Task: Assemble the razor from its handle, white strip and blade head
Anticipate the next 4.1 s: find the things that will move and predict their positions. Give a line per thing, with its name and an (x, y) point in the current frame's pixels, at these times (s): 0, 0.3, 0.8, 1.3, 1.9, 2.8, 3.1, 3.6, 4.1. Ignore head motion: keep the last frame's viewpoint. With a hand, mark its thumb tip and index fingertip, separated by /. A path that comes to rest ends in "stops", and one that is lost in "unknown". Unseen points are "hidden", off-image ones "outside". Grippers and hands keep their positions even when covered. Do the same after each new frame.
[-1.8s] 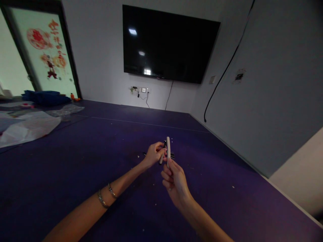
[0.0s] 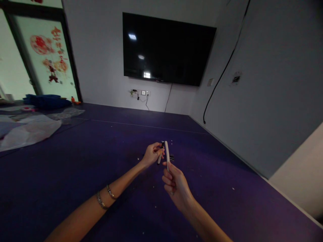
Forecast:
black and grey razor handle: (160, 155) (158, 152) (157, 148) (158, 149) (158, 150) (160, 162) stops
long white strip: (168, 155) (164, 149) (170, 144) (171, 149) (174, 147) (169, 149) (169, 149) (172, 147) (172, 149)
left hand: (165, 149)/(164, 148) (161, 148)/(162, 146) (162, 146)/(163, 146) (162, 148)/(163, 146) (161, 147)/(161, 146) (165, 156)/(163, 157) stops
right hand: (168, 162)/(164, 164) (166, 158)/(165, 163) (179, 148)/(173, 142) (181, 150)/(174, 147) (183, 151)/(176, 148) (176, 152)/(171, 148) (176, 152)/(172, 148) (178, 151)/(174, 148) (180, 153)/(176, 149)

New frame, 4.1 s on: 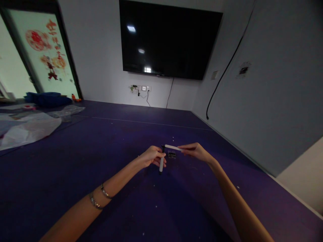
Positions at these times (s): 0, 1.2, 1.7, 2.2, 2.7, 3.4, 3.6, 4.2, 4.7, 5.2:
black and grey razor handle: (162, 161) (163, 163) (156, 147) (156, 146) (156, 148) (157, 149) (157, 148) (157, 151) stops
long white strip: (174, 148) (172, 148) (181, 138) (179, 155) (165, 167) stops
left hand: (167, 156)/(165, 157) (168, 157)/(166, 158) (160, 145)/(160, 143) (160, 142)/(159, 140) (161, 143)/(160, 142) (162, 145)/(161, 144) (161, 144)/(160, 143) (162, 146)/(160, 145) stops
right hand: (182, 150)/(178, 147) (181, 150)/(176, 146) (184, 143)/(183, 139) (179, 149)/(180, 153) (166, 161)/(167, 162) (174, 152)/(174, 153) (176, 152)/(174, 150) (173, 154)/(171, 153) (175, 148)/(172, 147) (175, 150)/(171, 147)

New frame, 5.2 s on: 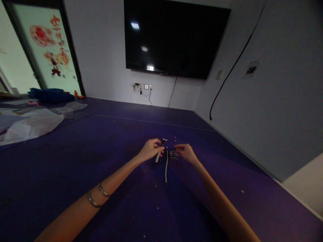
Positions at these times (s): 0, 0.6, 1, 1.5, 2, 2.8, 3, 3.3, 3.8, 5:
black and grey razor handle: (159, 152) (164, 155) (165, 155) (164, 156) (164, 156) (164, 156) (164, 157) (165, 157) (163, 155) (162, 155)
small razor blade head: (175, 148) (171, 141) (168, 140) (168, 140) (168, 141) (167, 141) (167, 142) (167, 142) (167, 141) (161, 144)
left hand: (164, 148)/(163, 147) (169, 155)/(167, 152) (171, 154)/(164, 152) (171, 154)/(164, 152) (171, 154)/(163, 153) (171, 154)/(163, 153) (172, 155)/(164, 154) (172, 155)/(164, 154) (170, 152)/(161, 152) (155, 142)/(153, 140)
right hand: (177, 150)/(173, 147) (175, 142)/(173, 139) (173, 142)/(172, 139) (172, 143)/(170, 139) (173, 143)/(169, 139) (172, 144)/(170, 139) (172, 144)/(170, 139) (172, 144)/(170, 140) (172, 143)/(171, 137) (162, 156)/(165, 163)

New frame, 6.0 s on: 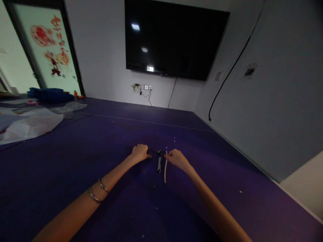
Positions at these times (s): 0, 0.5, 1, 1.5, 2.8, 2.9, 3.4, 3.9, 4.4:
dark translucent tray lid: (149, 153) (149, 152) (150, 151) (162, 148) (165, 150) (165, 150) (172, 153) stops
left hand: (151, 157)/(146, 153) (150, 155)/(146, 153) (151, 153)/(148, 150) (165, 152)/(164, 144) (164, 151)/(165, 150) (164, 151)/(166, 148) (171, 158)/(171, 150) (171, 159)/(173, 152) (171, 159)/(172, 153)
right hand: (165, 156)/(168, 161) (171, 152)/(172, 157) (175, 147)/(174, 152) (168, 147)/(166, 147) (171, 150)/(170, 150) (172, 150)/(171, 150) (177, 151)/(176, 152) (177, 153)/(175, 153) (176, 153)/(174, 154)

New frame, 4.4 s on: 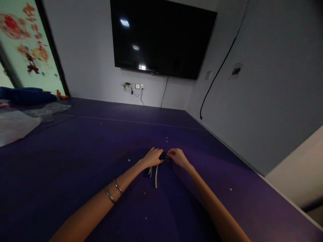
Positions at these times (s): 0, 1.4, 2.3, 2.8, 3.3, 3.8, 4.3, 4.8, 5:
left hand: (163, 161)/(165, 154) (163, 161)/(164, 155) (163, 160)/(164, 155) (163, 161)/(164, 156) (163, 160)/(165, 155) (163, 149)/(162, 147) (153, 161)/(147, 162) (154, 166)/(151, 167) (153, 165)/(149, 167)
right hand: (168, 154)/(166, 155) (169, 155)/(167, 155) (170, 155)/(167, 155) (169, 157)/(165, 156) (172, 153)/(168, 151) (176, 154)/(173, 150) stops

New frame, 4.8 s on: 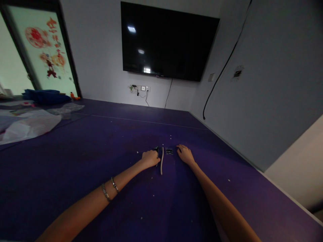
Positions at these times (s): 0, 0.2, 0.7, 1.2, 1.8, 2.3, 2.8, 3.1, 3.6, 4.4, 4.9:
black and grey razor handle: (157, 156) (157, 154) (157, 149) (163, 151) (203, 160) (203, 162) stops
long white strip: (162, 161) (162, 161) (162, 161) (162, 161) (162, 161) (163, 160) (163, 157) (168, 154) (191, 154) (209, 159) (212, 163)
small razor blade head: (156, 149) (157, 146) (158, 139) (164, 139) (197, 149) (197, 152) stops
left hand: (159, 159)/(156, 160) (158, 157)/(155, 160) (158, 152)/(155, 155) (164, 154)/(159, 157) (164, 161)/(159, 162) (163, 161)/(160, 162) (162, 159)/(160, 161) (166, 159)/(164, 159) (175, 156)/(171, 157) (166, 155)/(168, 146) (167, 155)/(168, 146)
right hand: (178, 150)/(176, 147) (179, 149)/(176, 146) (164, 146)/(164, 144) (163, 149)/(164, 147) (202, 156)/(200, 156) (203, 159)/(201, 159) (194, 155)/(191, 152) (170, 149)/(168, 149) (188, 147)/(187, 146) (210, 159)/(209, 160) (209, 157)/(210, 160)

